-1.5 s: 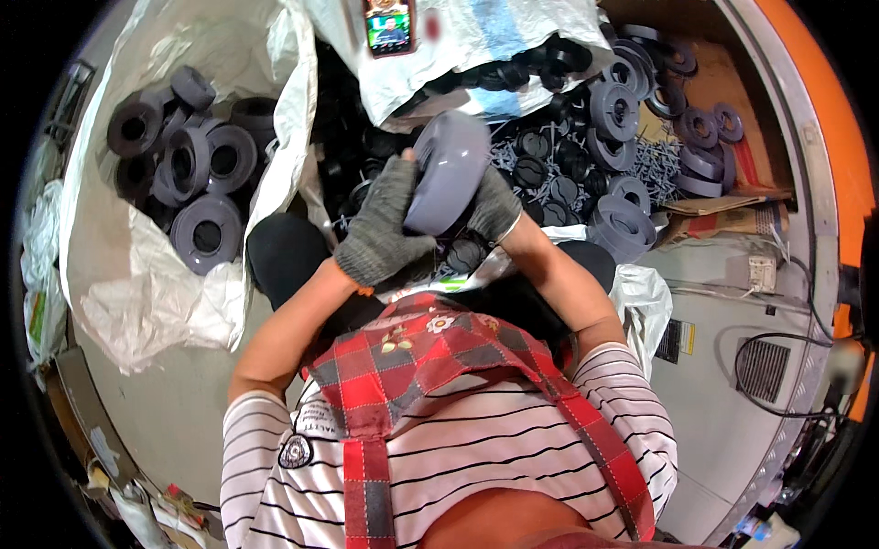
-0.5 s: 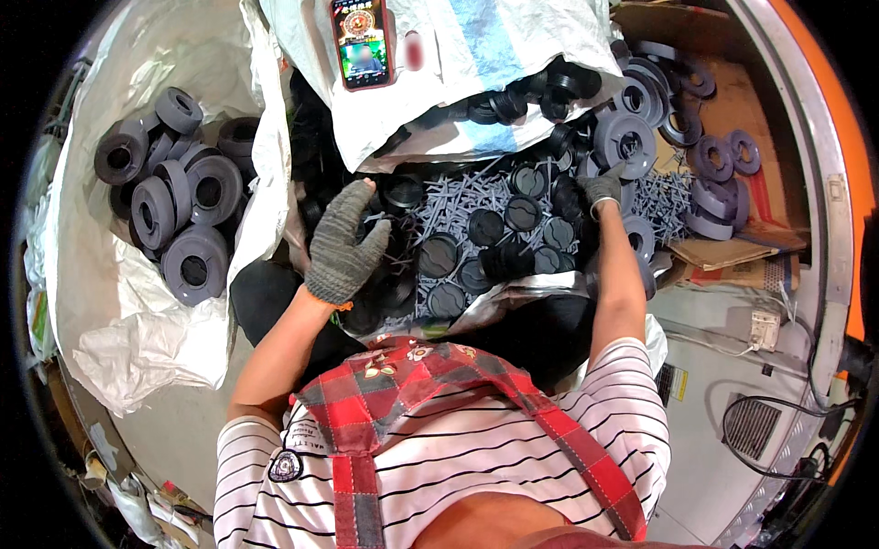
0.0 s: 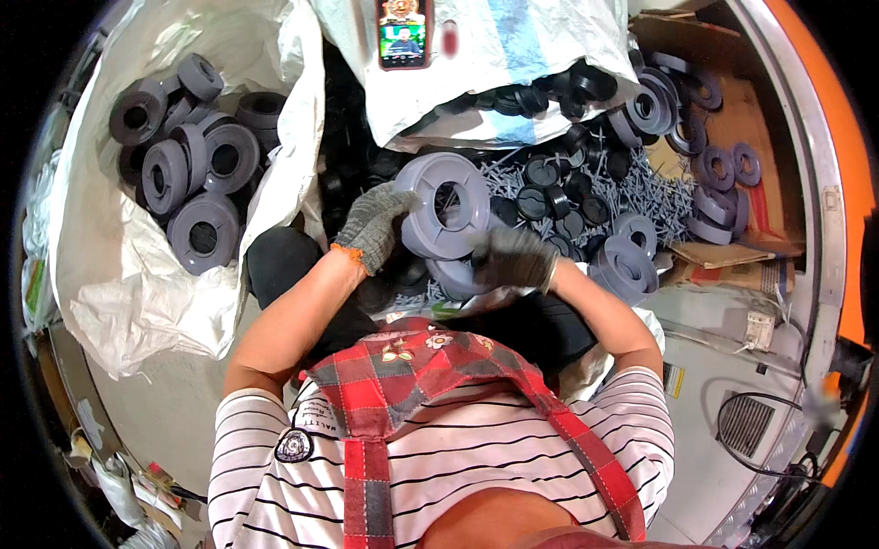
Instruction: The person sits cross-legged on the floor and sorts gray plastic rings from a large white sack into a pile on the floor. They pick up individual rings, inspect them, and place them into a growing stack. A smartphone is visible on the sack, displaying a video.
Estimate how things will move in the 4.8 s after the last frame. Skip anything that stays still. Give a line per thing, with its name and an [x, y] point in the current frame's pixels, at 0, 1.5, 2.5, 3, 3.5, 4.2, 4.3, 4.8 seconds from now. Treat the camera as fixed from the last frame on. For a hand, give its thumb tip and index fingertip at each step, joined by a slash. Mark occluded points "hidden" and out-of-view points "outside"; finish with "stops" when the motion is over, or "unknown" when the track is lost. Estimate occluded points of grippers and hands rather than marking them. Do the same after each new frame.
gray plastic ring: [442, 206] [402, 254] [424, 248] [410, 254] hidden hidden hidden [212, 180]
gray plastic ring: [457, 272] [457, 272] [457, 272] [457, 272] [438, 252] [400, 215] [422, 215] [425, 237]
black plastic cap: hidden [432, 236] [419, 217] [404, 228] hidden hidden hidden [210, 182]
black plastic cap: hidden hidden hidden hidden hidden [503, 175] [472, 195] [435, 246]
left hand: [414, 199]/[418, 187] [406, 233]/[413, 219] [421, 286]/[401, 206] [419, 297]/[404, 214] [385, 226]/[341, 175] [396, 216]/[402, 209] [400, 214]/[410, 207] [406, 233]/[414, 231]
right hand: [481, 273]/[476, 246] [453, 241]/[455, 184] [435, 240]/[424, 206] [422, 267]/[425, 201] [446, 249]/[468, 207] [516, 171]/[523, 159] [487, 181]/[490, 169] [437, 270]/[428, 208]

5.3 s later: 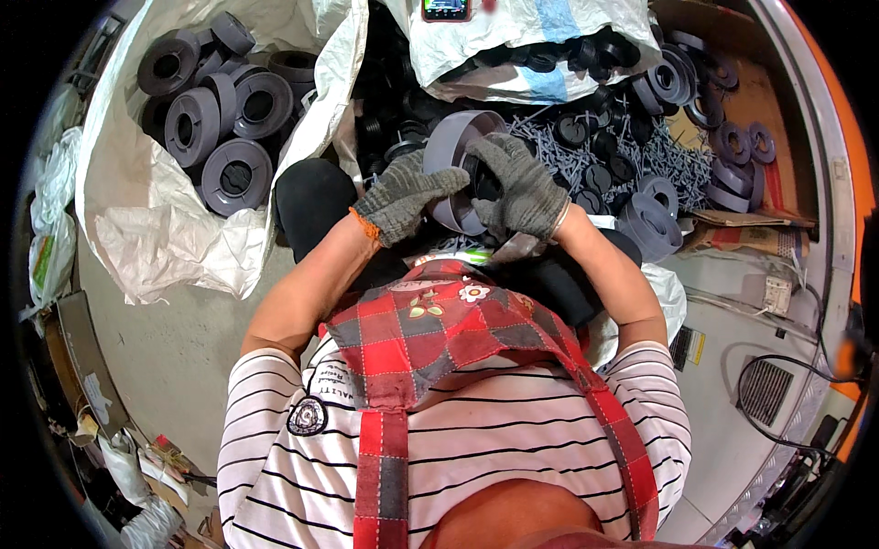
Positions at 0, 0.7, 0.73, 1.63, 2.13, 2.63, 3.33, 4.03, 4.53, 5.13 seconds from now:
gray plastic ring: [464, 172] [271, 50] [237, 39] [270, 119] stops
gray plastic ring: [650, 224] [650, 224] [650, 224] [396, 122] [420, 129] [453, 155] [438, 138] [202, 72] hidden hidden
gray plastic ring: hidden hidden hidden [500, 204] [487, 202] [487, 202] [487, 202] [468, 167] [405, 135] [450, 140]
black plastic cap: hidden hidden hidden hidden [466, 121] [464, 157] [454, 141] hidden hidden hidden
left hand: [465, 178]/[467, 156] [357, 89]/[285, 47] [327, 68]/[247, 39] [414, 123]/[403, 114] [419, 133]/[419, 129] [435, 167]/[439, 148] [450, 168]/[427, 117] [435, 141]/[419, 132] [414, 128]/[405, 129] [437, 147]/[438, 142]
right hand: [476, 201]/[474, 141] [574, 174]/[601, 141] [591, 175]/[623, 143] [485, 180]/[478, 157] [474, 112]/[477, 104] [465, 186]/[457, 127] [460, 156]/[463, 163] [475, 165]/[492, 144] [453, 137]/[470, 113] [448, 165]/[471, 111]

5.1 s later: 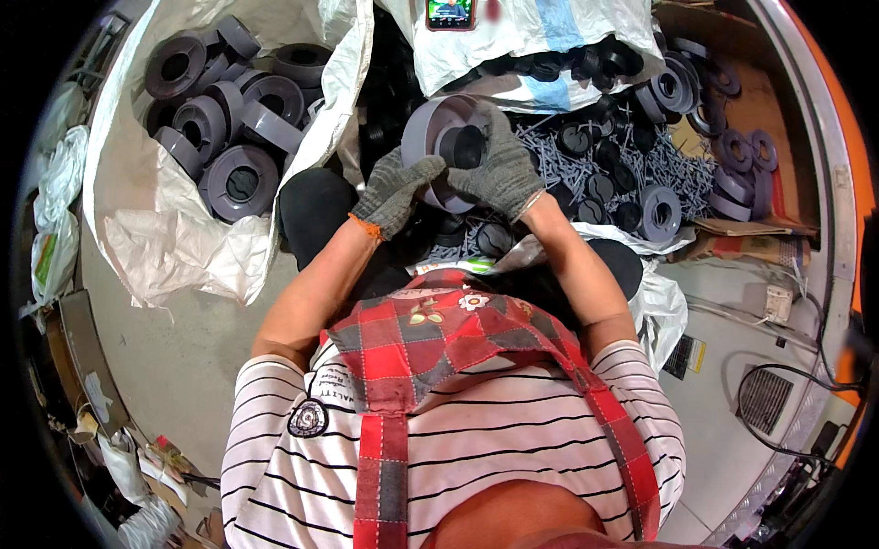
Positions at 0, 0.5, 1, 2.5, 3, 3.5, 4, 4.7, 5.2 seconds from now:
gray plastic ring: [450, 152] [458, 176] [454, 166] [430, 137] [453, 184] [472, 188] [466, 155] [212, 96] [212, 96]
black plastic cap: [463, 147] [466, 177] [466, 174] [431, 143] [453, 195] [478, 190] [481, 156] [322, 110] [211, 97]
left hand: [438, 159]/[439, 153] [441, 176]/[449, 165] [454, 170]/[445, 164] [449, 165]/[436, 129] [461, 178]/[456, 158] [473, 175]/[479, 166] [490, 180]/[482, 146] [443, 121]/[420, 64] [479, 202]/[486, 180]
right hand: [450, 176]/[472, 121] [479, 202]/[448, 173] [468, 192]/[455, 151] [487, 180]/[472, 185] [489, 218]/[485, 168] [488, 223]/[495, 153] [490, 183]/[497, 154] [546, 130]/[520, 96] [511, 43]/[482, 16]

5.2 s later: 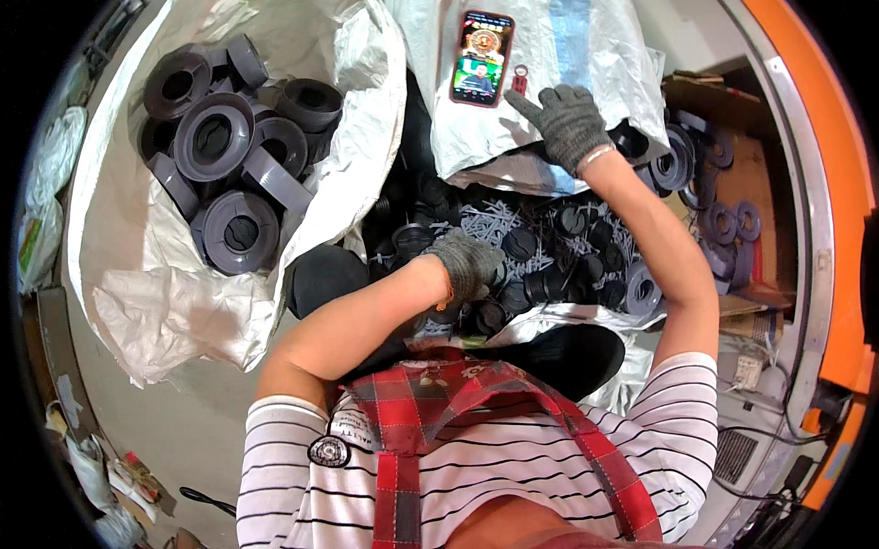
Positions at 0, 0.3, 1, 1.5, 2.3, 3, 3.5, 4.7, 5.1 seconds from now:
small gray plastic ring: [641, 288] [641, 288] [641, 288] [641, 288] [648, 292] [595, 253] [519, 303] [526, 233] [528, 235]
left hand: [481, 289]/[489, 266] [492, 272]/[498, 252] [484, 274]/[488, 250] [477, 272]/[478, 251] [480, 274]/[482, 251] [475, 278]/[479, 251] [494, 310]/[538, 275] [522, 261]/[507, 218] [524, 263]/[506, 221]
right hand: [535, 128]/[511, 94] [524, 80]/[487, 73] [603, 178]/[613, 161] [597, 292]/[603, 288] [629, 276]/[645, 283] [584, 268]/[602, 244] [521, 302]/[516, 270] [539, 289]/[541, 267] [544, 269]/[547, 251]

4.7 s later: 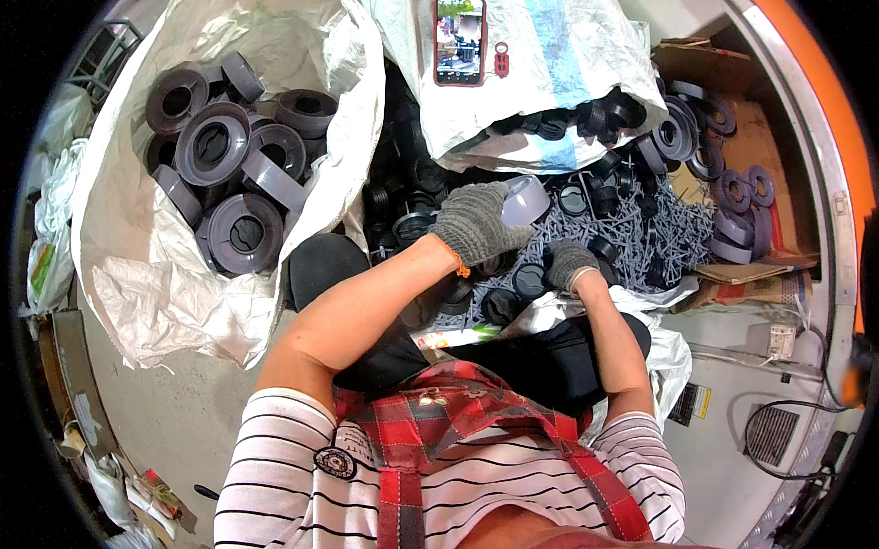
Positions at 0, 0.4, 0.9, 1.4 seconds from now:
right hand: [552, 274]/[552, 251] [553, 249]/[555, 232] [541, 244]/[539, 228] [540, 243]/[546, 229]

